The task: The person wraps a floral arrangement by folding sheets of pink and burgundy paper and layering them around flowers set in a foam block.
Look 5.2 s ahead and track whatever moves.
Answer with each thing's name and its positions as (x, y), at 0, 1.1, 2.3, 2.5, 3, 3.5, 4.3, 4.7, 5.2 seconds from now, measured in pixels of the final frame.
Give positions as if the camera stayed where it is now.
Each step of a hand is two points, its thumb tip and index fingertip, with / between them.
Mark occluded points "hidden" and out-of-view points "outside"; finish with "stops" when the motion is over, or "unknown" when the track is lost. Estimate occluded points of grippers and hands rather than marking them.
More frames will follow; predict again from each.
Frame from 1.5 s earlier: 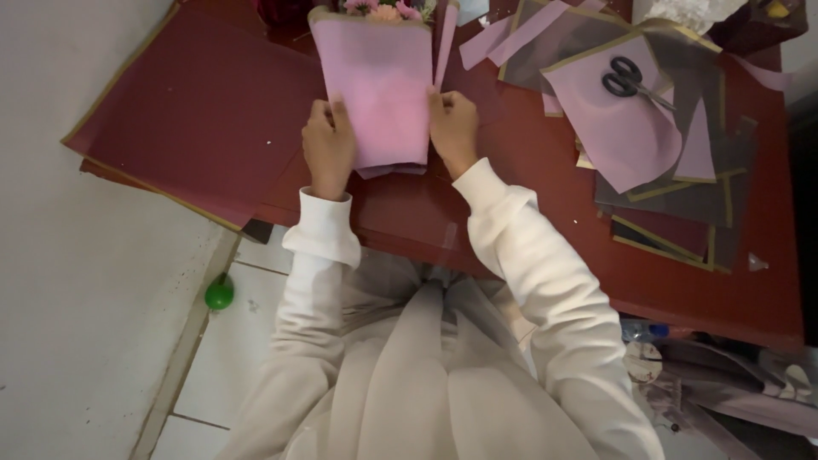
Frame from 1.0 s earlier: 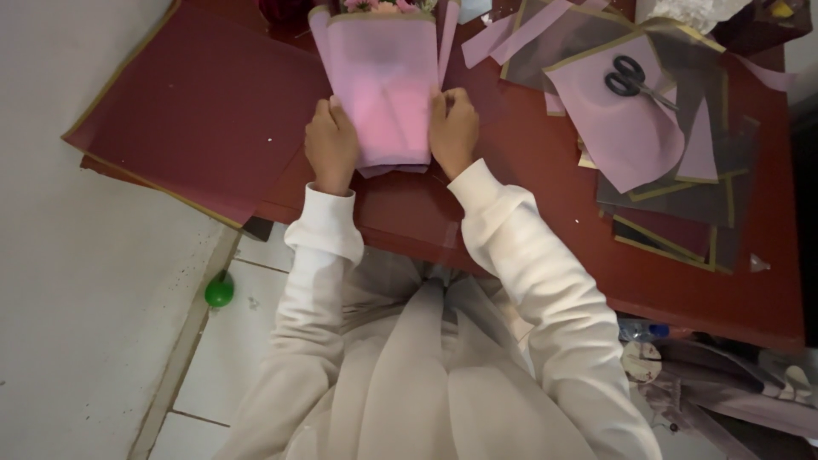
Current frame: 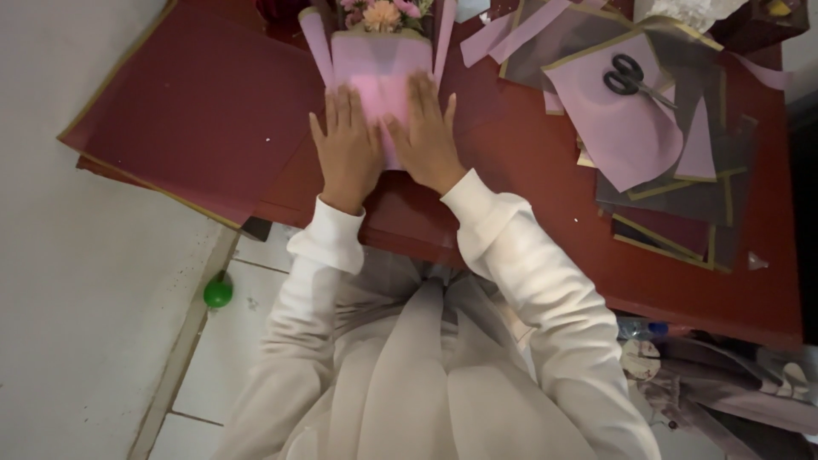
flower bouquet in white foam block: (380, 23) (380, 23) (381, 28) (381, 21) (425, 27) (551, 17) (590, 69) (561, 48) (536, 37)
pink gold-edged wrapping sheet: (381, 92) (387, 98) (390, 104) (394, 100) (424, 80) (514, 105) (530, 141) (515, 140) (505, 138)
left hand: (372, 122)/(353, 89) (365, 118)/(348, 91) (354, 101)/(356, 110) (361, 100)/(358, 106) (379, 91)/(382, 86) (453, 127)/(443, 116) (441, 156)/(441, 129) (453, 166)/(442, 124) (468, 164)/(436, 96)
right hand: (390, 114)/(412, 75) (418, 114)/(427, 81) (423, 92)/(434, 101) (428, 89)/(432, 106) (471, 84)/(478, 60) (534, 147)/(575, 110) (548, 178)/(592, 141) (535, 176)/(578, 136) (536, 173)/(577, 133)

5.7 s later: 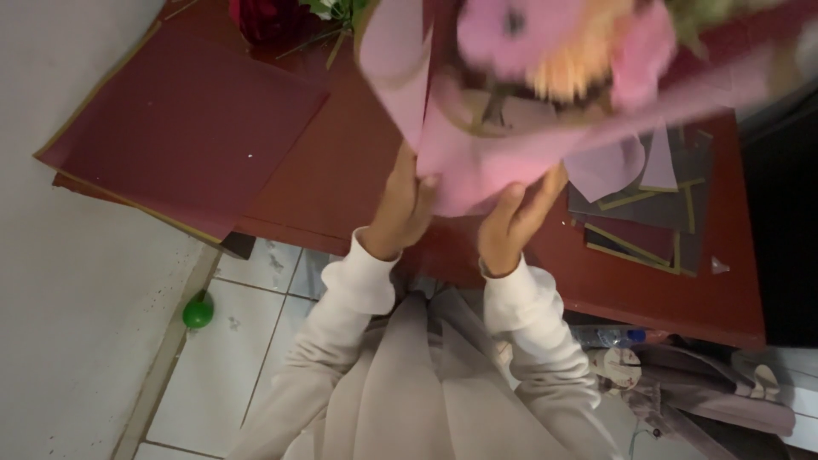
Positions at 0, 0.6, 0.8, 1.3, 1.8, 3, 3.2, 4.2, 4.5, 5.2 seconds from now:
flower bouquet in white foam block: (530, 89) (462, 14) (415, 37) (359, 97) (359, 97) (397, 99) (390, 97) (290, 88) stops
pink gold-edged wrapping sheet: (486, 160) (451, 103) (409, 122) (402, 101) hidden (712, 79) (671, 105) (491, 110) (512, 128) (633, 44)
small burgundy paper square: (459, 107) (459, 107) (459, 107) (459, 107) (459, 107) (459, 107) (459, 107) (459, 107) (459, 107) (425, 84)
left hand: (436, 177)/(422, 123) (413, 121)/(382, 85) (388, 123)/(359, 107) (380, 135)/(352, 116) (449, 84)/(459, 44) (445, 161)/(387, 93) (426, 156)/(362, 88) (348, 146)/(297, 86) (407, 163)/(387, 126) (419, 101)/(392, 80)
right hand: (517, 184)/(557, 155) (480, 142)/(510, 108) (440, 138)/(459, 122) (473, 119)/(481, 104) (532, 97)/(546, 73) (700, 110)/(757, 146) (659, 97)/(728, 132) (436, 184)/(443, 169) (548, 140)/(549, 139) (577, 132)/(553, 119)

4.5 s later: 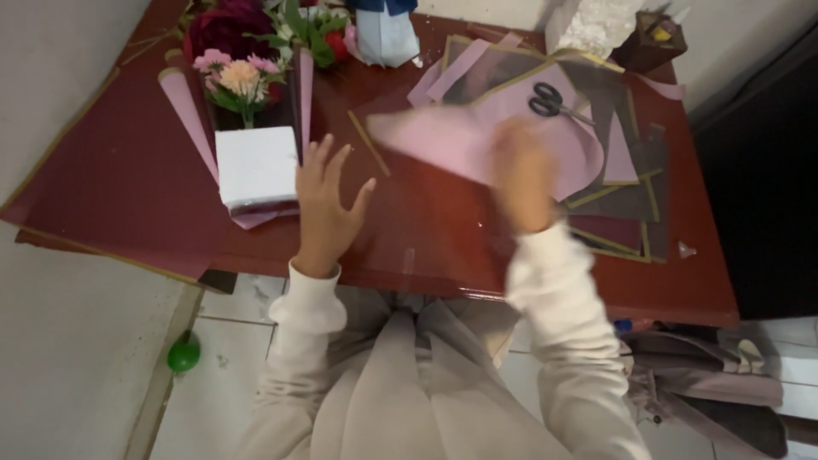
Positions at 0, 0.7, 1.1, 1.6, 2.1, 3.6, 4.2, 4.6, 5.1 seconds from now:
pink gold-edged wrapping sheet: (447, 141) (533, 57) (510, 70) (509, 64) stops
small burgundy paper square: (383, 109) (388, 99) (411, 92) (486, 79) (446, 86) (446, 81) (441, 81) (458, 82) (469, 100)
left hand: (374, 179)/(350, 145) (383, 117)/(355, 99) (398, 93)/(392, 66) (459, 113)/(450, 72) (446, 94)/(428, 83) (420, 85)/(417, 73) (430, 106)/(417, 94) (452, 118)/(450, 109) (460, 134)/(443, 101)
right hand: (507, 143)/(509, 142) (533, 133)/(509, 123) (482, 143)/(493, 106) (475, 110)/(485, 106) (467, 117)/(482, 102) (484, 107)/(488, 103) (493, 114)/(483, 97) (468, 117)/(483, 87) (504, 113)/(510, 87)

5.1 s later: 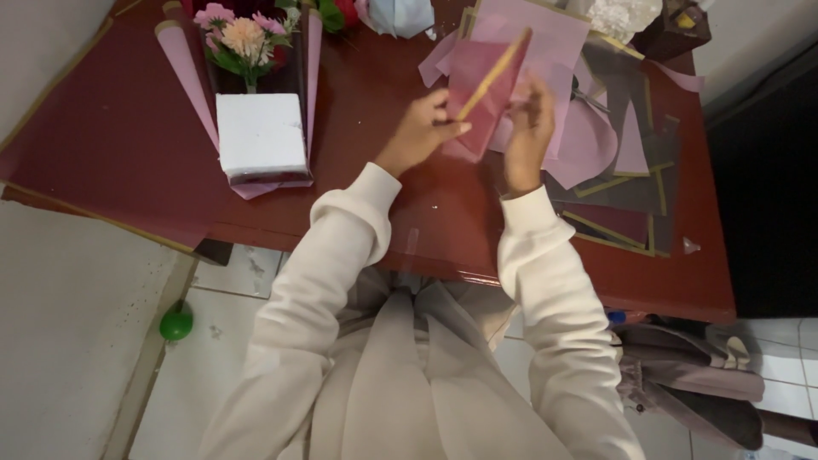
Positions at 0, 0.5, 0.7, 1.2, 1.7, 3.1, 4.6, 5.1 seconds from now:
small burgundy paper square: (483, 92) (488, 82) (494, 69) (460, 81) (452, 79) (530, 100) stops
long burgundy wrapping sheet: (612, 222) (612, 222) (612, 222) (612, 222) (612, 222) (601, 234) (512, 161) (499, 196)
left hand: (470, 128)/(455, 91) (468, 113)/(440, 68) (477, 122)/(472, 86) (437, 89)/(439, 87) (440, 88)/(435, 85) (466, 179)/(475, 150) (404, 85)/(479, 110) (475, 176)/(495, 159)
right hand: (517, 108)/(527, 81) (489, 107)/(506, 126) (491, 106)/(497, 115) (458, 114)/(479, 89) (467, 106)/(468, 117) (623, 234)/(644, 242) (592, 119)/(586, 112) (545, 113)/(534, 101)

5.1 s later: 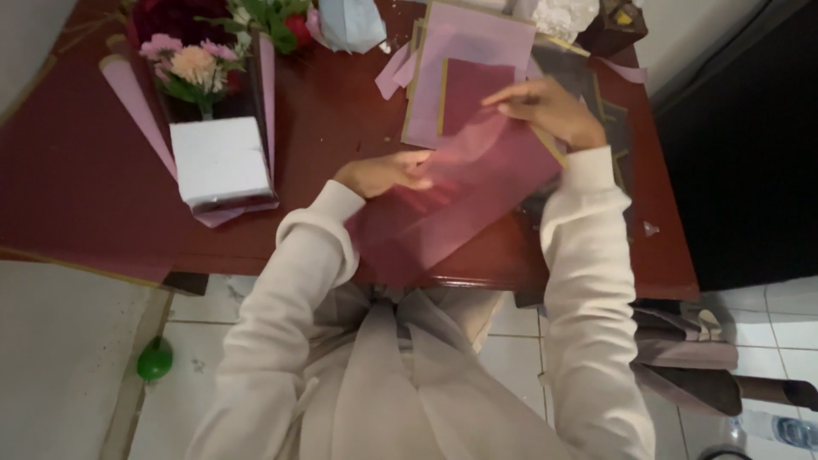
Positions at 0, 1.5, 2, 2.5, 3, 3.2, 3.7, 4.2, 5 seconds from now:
long burgundy wrapping sheet: (454, 194) (358, 111) (354, 104) (350, 96) (417, 81) (455, 77) (472, 91) (434, 76) (369, 62)
left hand: (436, 177)/(454, 159) (352, 80)/(354, 73) (272, 93)/(313, 56) (296, 86)/(331, 54) (334, 86)/(307, 67) (350, 74)/(328, 46) (385, 88)/(386, 82) (344, 65)/(330, 57) (403, 98)/(359, 59)
right hand: (495, 110)/(485, 99) (422, 159)/(413, 152) (439, 150)/(431, 156) (443, 139)/(455, 161) (495, 106)/(495, 123) (556, 84)/(545, 98) (573, 80)/(561, 97) (515, 112)/(541, 75) (438, 143)/(441, 129)

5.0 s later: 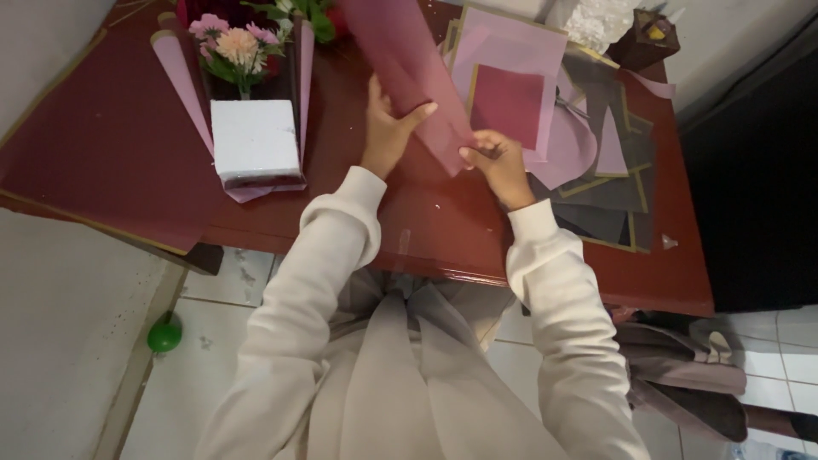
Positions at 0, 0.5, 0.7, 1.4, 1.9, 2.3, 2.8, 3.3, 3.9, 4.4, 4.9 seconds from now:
flower bouquet in white foam block: (248, 100) (248, 100) (248, 100) (286, 85) (452, 73) (459, 66) (452, 63) (453, 65) (447, 63) (441, 66) (447, 64)
long burgundy wrapping sheet: (406, 66) (370, 67) (152, 71) (45, 150) (343, 28) (364, 31) (365, 33) (368, 36) (377, 30) (369, 30) (373, 24)
left hand: (432, 104)/(392, 63) (391, 101)/(353, 65) (243, 106)/(166, 103) (138, 172)/(59, 189) (384, 86)/(332, 52) (387, 88)/(363, 70) (412, 113)/(393, 64) (434, 133)/(391, 67) (413, 109)/(392, 80) (387, 99)/(390, 73) (432, 125)/(402, 75)
right hand: (461, 151)/(466, 138) (460, 126)/(446, 135) (345, 137)/(354, 153) (311, 144)/(329, 118) (446, 143)/(440, 106) (446, 134)/(465, 112) (433, 135)/(488, 101) (430, 141)/(493, 100) (425, 134)/(487, 96) stops

